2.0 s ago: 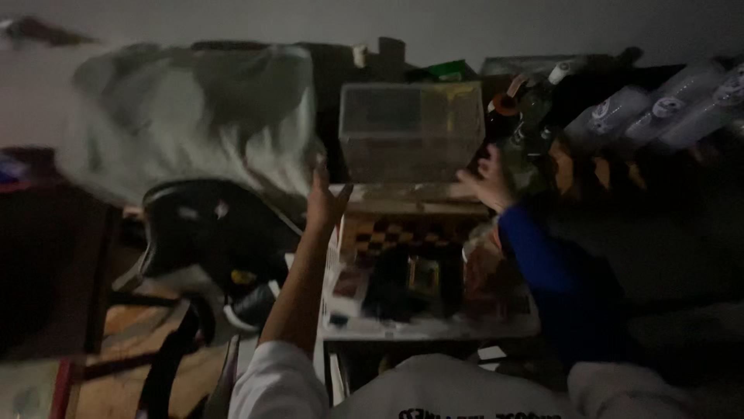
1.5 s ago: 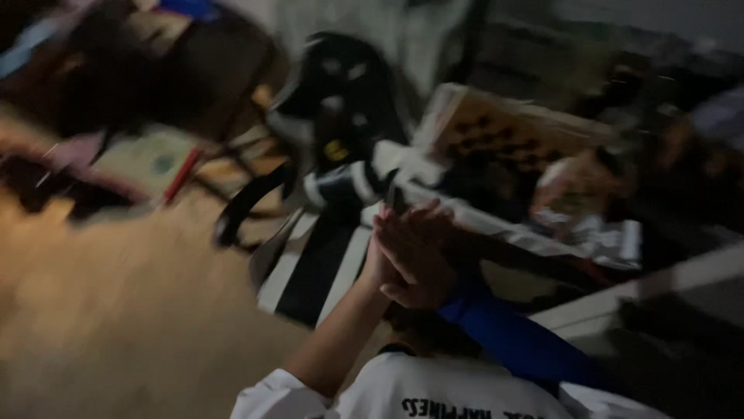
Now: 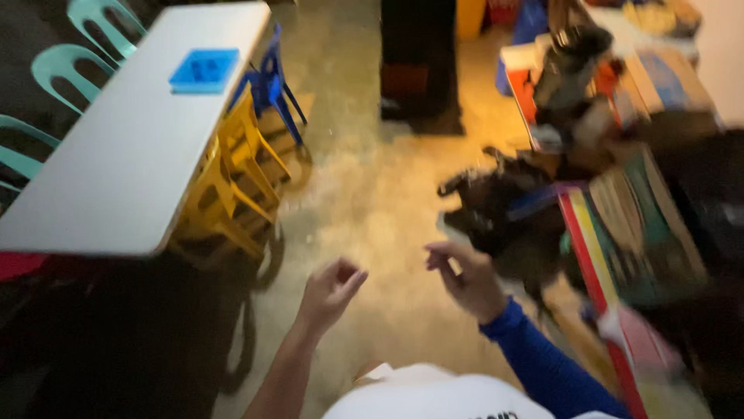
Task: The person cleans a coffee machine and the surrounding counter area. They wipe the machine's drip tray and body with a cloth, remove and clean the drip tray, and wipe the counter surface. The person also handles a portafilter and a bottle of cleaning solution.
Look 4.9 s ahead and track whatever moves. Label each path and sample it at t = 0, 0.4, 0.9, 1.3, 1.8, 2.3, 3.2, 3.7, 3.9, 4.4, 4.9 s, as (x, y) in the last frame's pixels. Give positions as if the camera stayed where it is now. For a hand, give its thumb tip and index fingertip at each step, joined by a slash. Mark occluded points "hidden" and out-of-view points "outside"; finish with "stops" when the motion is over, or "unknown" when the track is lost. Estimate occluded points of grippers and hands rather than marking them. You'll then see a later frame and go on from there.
left hand: (362, 273)/(357, 276) (360, 128)/(349, 118) (430, 13)/outside outside outside outside outside outside outside outside outside
right hand: (436, 253)/(430, 244) (386, 99)/(384, 73) (456, 2)/outside outside outside outside outside outside outside outside outside

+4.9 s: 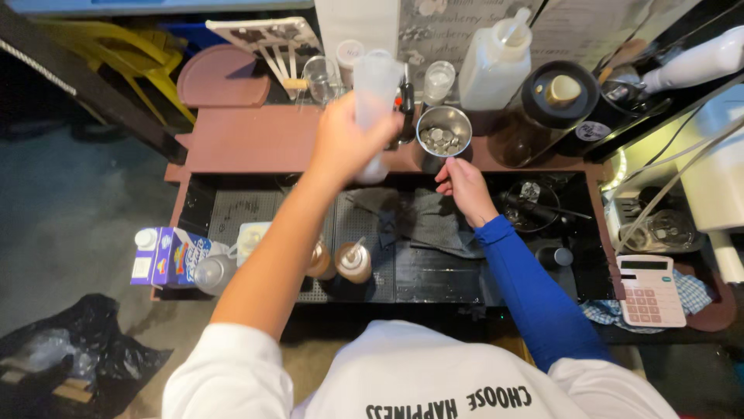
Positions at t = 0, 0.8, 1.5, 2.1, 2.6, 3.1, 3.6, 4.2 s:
clear plastic measuring cylinder: (374, 111) (416, 62) (377, 184) outside outside (232, 385) (267, 318) outside
steel mug of coins: (443, 137) (432, 135) (450, 119) stops
left hand: (394, 120)/(387, 113) (434, 62)/(425, 77) (405, 206)/(388, 178) outside outside (249, 391)/(221, 376) (278, 326)/(260, 305) outside
right hand: (452, 161)/(443, 178) (443, 157)/(439, 175) (466, 192)/(467, 186) outside outside (284, 375)/(271, 339) (300, 334)/(293, 316) outside

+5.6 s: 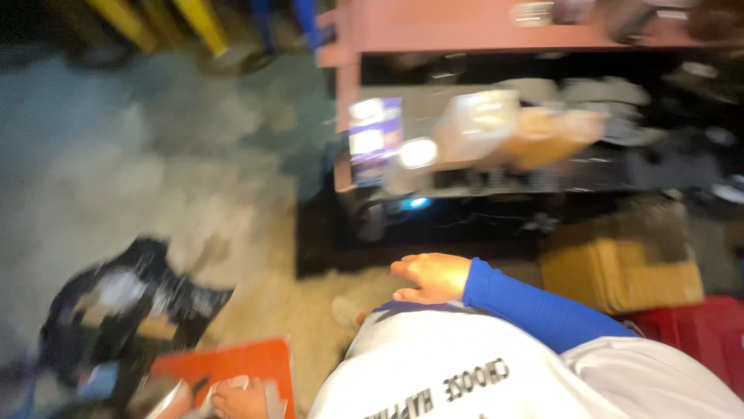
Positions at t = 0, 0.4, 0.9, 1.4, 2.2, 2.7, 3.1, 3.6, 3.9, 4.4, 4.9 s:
gray cloth: (604, 107) (604, 107) (636, 123) (639, 162) (528, 110) stops
black digital scale: hidden hidden (623, 90) (623, 90) (592, 100) (604, 99) (616, 181) (554, 263) (500, 276) (528, 288) (543, 218)
left hand: (242, 366)/(215, 374) (468, 258)/(460, 241) (600, 123)/(622, 125) (666, 170)/(664, 171) (556, 203)/(553, 201) (564, 228)/(562, 225) (581, 194)/(568, 190) (539, 239)/(535, 243) (488, 249)/(485, 262) (508, 272)/(503, 268) (515, 183)/(512, 196)
right hand: (397, 298)/(395, 274) (595, 170)/(597, 162) (649, 162)/(648, 150) (658, 158)/(640, 174) (588, 107)/(627, 89) (561, 135)/(622, 79) (600, 227)/(645, 167) (570, 272)/(579, 251) (523, 282)/(515, 279) (545, 307)/(537, 300) (530, 223)/(532, 219)

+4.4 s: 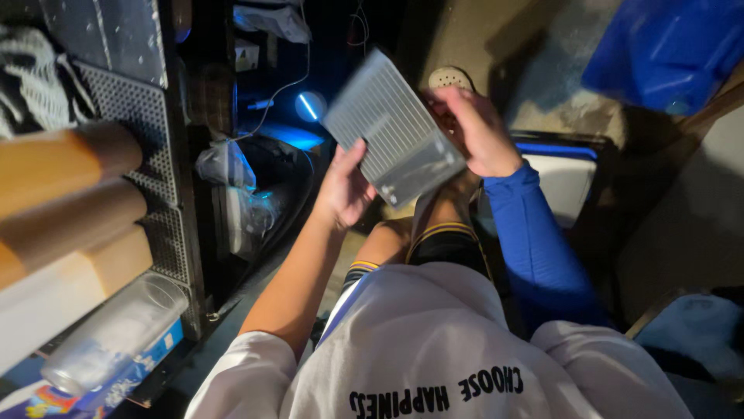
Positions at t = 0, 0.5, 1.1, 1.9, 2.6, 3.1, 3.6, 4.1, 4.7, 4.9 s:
black digital scale: (392, 129) (293, 16) hidden hidden hidden hidden hidden hidden hidden hidden
small glass measuring cup: hidden hidden hidden hidden hidden hidden hidden hidden (281, 381) outside
left hand: (360, 142)/(365, 127) (233, 38)/(270, 30) (233, 63)/(245, 45) outside unknown
right hand: (445, 99)/(431, 103) (305, 40)/(305, 21) outside outside unknown

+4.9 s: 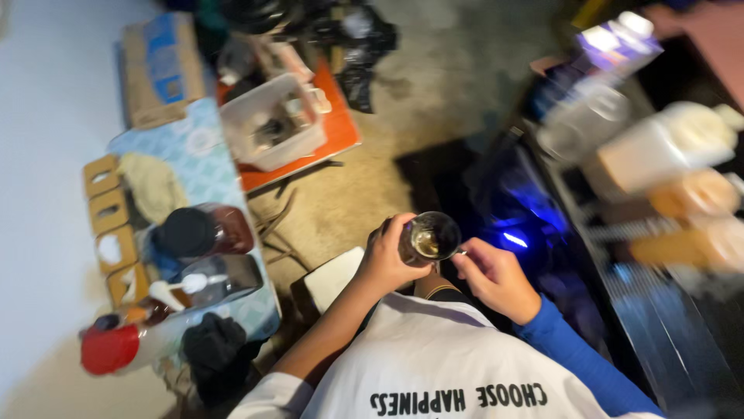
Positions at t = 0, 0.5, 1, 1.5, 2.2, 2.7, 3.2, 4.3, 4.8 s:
small glass measuring cup: (420, 243) (326, 137) hidden hidden hidden hidden hidden hidden hidden
small dark metal cup: (435, 236) (318, 109) (276, 95) (290, 130) (272, 114) hidden hidden hidden hidden
left hand: (432, 260)/(416, 216) (343, 145)/(310, 128) (305, 131)/(255, 122) (295, 173)/(245, 178) (316, 171)/(301, 163) (403, 158)/(461, 151) outside outside outside
right hand: (457, 256)/(457, 260) (335, 134)/(342, 110) (293, 129)/(283, 100) (314, 150)/(293, 138) (343, 142)/(343, 123) (497, 226)/(514, 198) outside outside outside

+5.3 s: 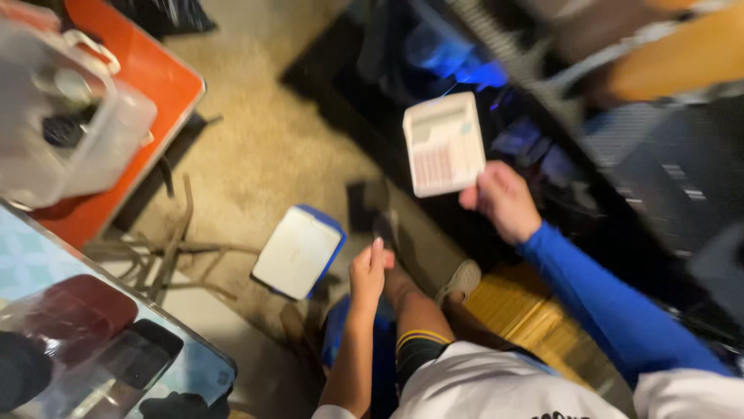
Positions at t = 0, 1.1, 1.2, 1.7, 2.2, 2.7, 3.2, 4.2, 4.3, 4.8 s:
left hand: (378, 242)/(388, 255) (383, 219)/(383, 219) (391, 220)/(390, 218) (682, 318)/(653, 316) outside outside outside outside outside outside
right hand: (483, 172)/(473, 176) (501, 66)/(477, 82) (478, 72)/(455, 92) (723, 340)/(710, 323) outside outside outside outside outside outside

